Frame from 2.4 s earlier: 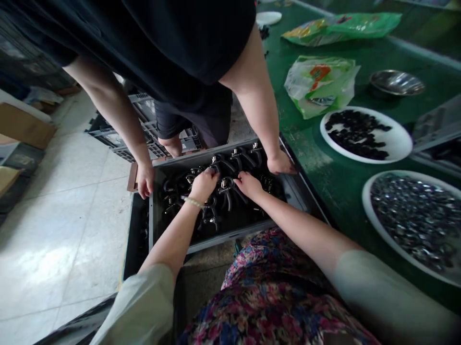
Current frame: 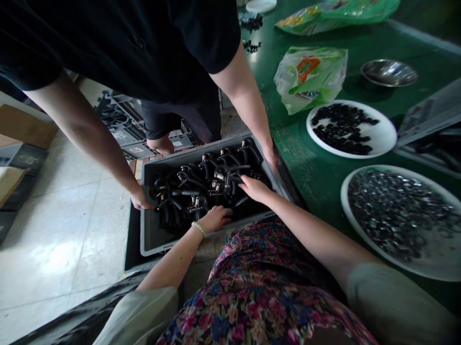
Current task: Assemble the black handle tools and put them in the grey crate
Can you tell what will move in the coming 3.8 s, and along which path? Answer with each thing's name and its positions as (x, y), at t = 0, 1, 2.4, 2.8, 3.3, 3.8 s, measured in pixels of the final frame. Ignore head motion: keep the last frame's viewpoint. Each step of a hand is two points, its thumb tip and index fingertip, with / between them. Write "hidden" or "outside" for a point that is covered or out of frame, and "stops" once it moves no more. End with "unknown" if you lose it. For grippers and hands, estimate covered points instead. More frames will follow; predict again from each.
empty grey plastic crate: (79, 320) (79, 320) outside (136, 191) (214, 178) (210, 183)
left hand: (226, 222)/(231, 215) (182, 276)/(179, 267) unknown
right hand: (240, 186)/(240, 183) (288, 244)/(279, 234) (286, 236)/(280, 238) (283, 230)/(279, 233) (284, 229)/(278, 228) (262, 221)/(261, 212)

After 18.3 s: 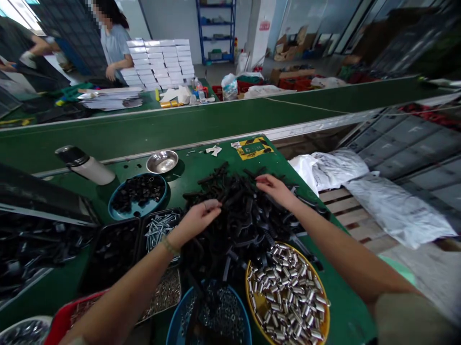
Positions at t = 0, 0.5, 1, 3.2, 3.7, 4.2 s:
pile of black plastic handles: (241, 220) (241, 215) (236, 218) (236, 244) stops
left hand: (219, 209)/(223, 205) (231, 178)/(223, 168) (215, 198)/(216, 188) unknown
right hand: (256, 188)/(254, 182) (247, 178)/(249, 175) (241, 210)/(235, 198) unknown

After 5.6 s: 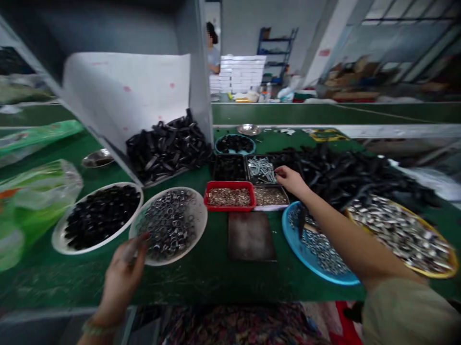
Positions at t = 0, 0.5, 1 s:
green and white plastic bag of screws: (32, 209) (32, 209) (4, 210)
right hand: (280, 177)/(277, 174) (320, 252)/(315, 248) (216, 218)/(210, 216)

